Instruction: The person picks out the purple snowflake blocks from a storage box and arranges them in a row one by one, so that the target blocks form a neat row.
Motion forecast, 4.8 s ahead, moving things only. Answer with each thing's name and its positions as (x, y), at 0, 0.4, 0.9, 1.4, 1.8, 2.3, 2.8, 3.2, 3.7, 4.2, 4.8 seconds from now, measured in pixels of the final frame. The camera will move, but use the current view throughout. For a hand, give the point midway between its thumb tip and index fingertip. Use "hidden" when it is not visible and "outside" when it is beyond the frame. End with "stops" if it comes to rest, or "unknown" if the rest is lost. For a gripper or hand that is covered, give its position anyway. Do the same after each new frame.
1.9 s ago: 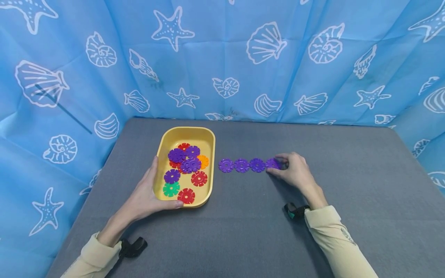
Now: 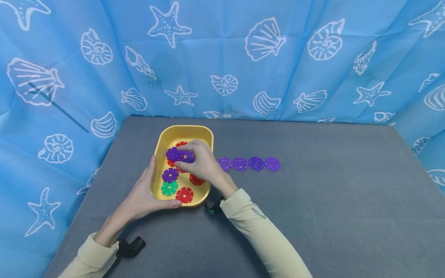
purple snowflake block: hidden hidden hidden hidden (183, 162) (182, 162) (183, 161) (188, 160) (200, 157) (227, 159) (258, 165)
right hand: (180, 158) (182, 160) (189, 166) (187, 170) (182, 163) (180, 163) (181, 161) (187, 159) (199, 157) (226, 158) (258, 165)

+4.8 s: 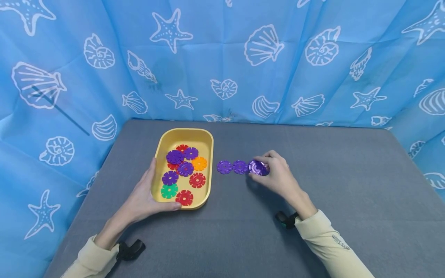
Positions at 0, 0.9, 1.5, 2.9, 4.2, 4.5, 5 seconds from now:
purple snowflake block: (257, 168) (290, 166) stops
right hand: (257, 167) (290, 166) (288, 167) (290, 165) (220, 158) (197, 165) (170, 171)

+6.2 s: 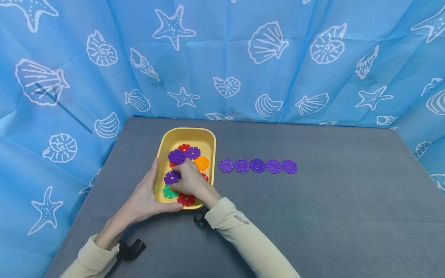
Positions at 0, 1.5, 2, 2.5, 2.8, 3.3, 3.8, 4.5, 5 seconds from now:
purple snowflake block: (172, 178) (171, 181) (172, 182) (173, 180) (174, 176) (187, 170) (208, 164) (248, 164) (276, 162)
right hand: (175, 179) (171, 185) (173, 184) (173, 182) (175, 177) (187, 171) (209, 165) (252, 163) (278, 162)

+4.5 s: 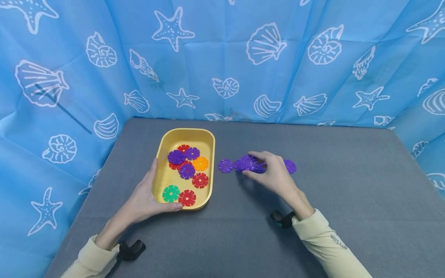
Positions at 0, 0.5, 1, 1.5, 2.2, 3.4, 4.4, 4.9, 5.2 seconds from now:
purple snowflake block: (247, 164) (274, 162) (294, 163) (302, 165) (303, 166) hidden (303, 167) stops
right hand: (251, 163) (277, 162) (297, 163) (305, 165) (306, 166) (284, 151) (205, 154) (189, 163) (180, 167)

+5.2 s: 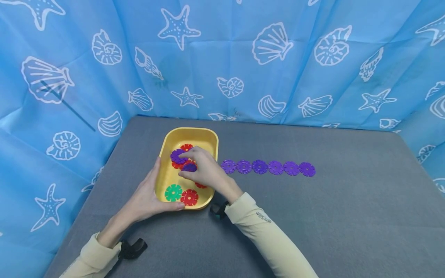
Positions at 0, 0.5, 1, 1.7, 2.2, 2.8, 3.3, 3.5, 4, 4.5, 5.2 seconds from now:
purple snowflake block: (189, 169) (188, 170) (188, 171) (187, 173) (186, 169) (185, 167) (185, 167) (187, 168) (202, 169) (232, 165) (275, 161)
right hand: (183, 166) (186, 170) (192, 177) (190, 178) (186, 171) (184, 167) (184, 167) (186, 169) (201, 170) (232, 166) (276, 162)

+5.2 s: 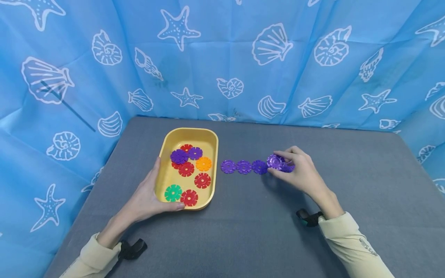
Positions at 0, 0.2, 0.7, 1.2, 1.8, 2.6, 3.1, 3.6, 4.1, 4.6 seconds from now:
purple snowflake block: (275, 161) (288, 161) (313, 163) (324, 168) (323, 171) stops
right hand: (276, 162) (290, 163) (315, 163) (325, 167) (325, 170) (325, 168) (308, 150) (264, 135) (211, 139) (185, 152)

